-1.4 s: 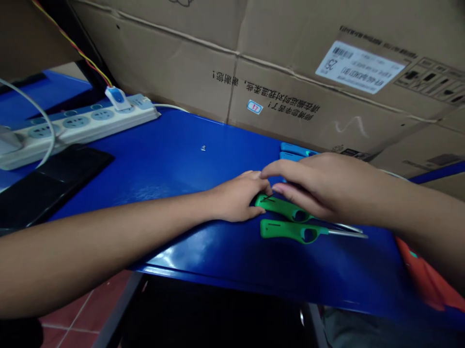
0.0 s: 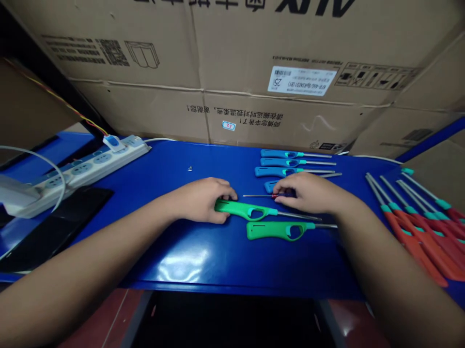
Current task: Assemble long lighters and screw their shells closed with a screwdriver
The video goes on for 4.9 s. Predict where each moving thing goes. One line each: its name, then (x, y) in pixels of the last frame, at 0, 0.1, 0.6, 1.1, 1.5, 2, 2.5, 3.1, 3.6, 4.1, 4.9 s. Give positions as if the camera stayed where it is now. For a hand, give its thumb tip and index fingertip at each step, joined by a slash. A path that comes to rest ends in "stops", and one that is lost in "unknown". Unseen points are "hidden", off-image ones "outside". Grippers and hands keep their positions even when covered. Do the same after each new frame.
green long lighter: (260, 212) (259, 209) (254, 183) (267, 165) (269, 166) (283, 188) (251, 185) (256, 201) (250, 268) (255, 238) (261, 207)
small red-handled screwdriver: (269, 196) (267, 198) (260, 201) (265, 201) (265, 201) (272, 201) (268, 202) stops
left hand: (228, 215)/(236, 207) (226, 217)/(234, 211) (231, 197)/(228, 198) (251, 202)/(253, 193) (255, 207)/(256, 195) (240, 209)/(250, 196) (244, 204)/(240, 195) (250, 220)/(240, 199) (216, 273)/(236, 264) (245, 250)/(244, 237) (218, 224)/(228, 205)
right hand: (279, 198)/(276, 198) (276, 200)/(273, 200) (264, 192)/(260, 189) (260, 177)/(263, 181) (265, 182)/(270, 188) (270, 167)/(282, 191) (292, 192)/(294, 194) (346, 205)/(338, 197) (254, 272)/(268, 264) (288, 245)/(290, 242) (277, 207)/(271, 206)

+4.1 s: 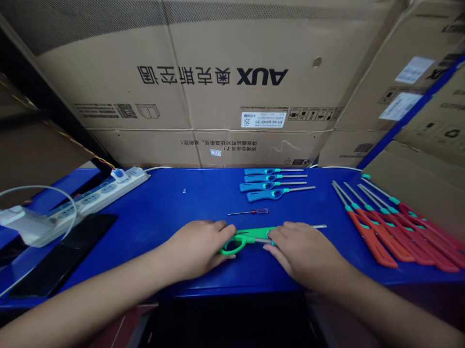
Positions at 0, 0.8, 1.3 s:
green long lighter: (240, 241) (245, 216) (250, 218)
left hand: (231, 252)/(230, 241) (209, 234)/(217, 217) (217, 235)/(224, 218)
right hand: (265, 244)/(269, 242) (257, 215)/(254, 215) (261, 221)/(249, 209)

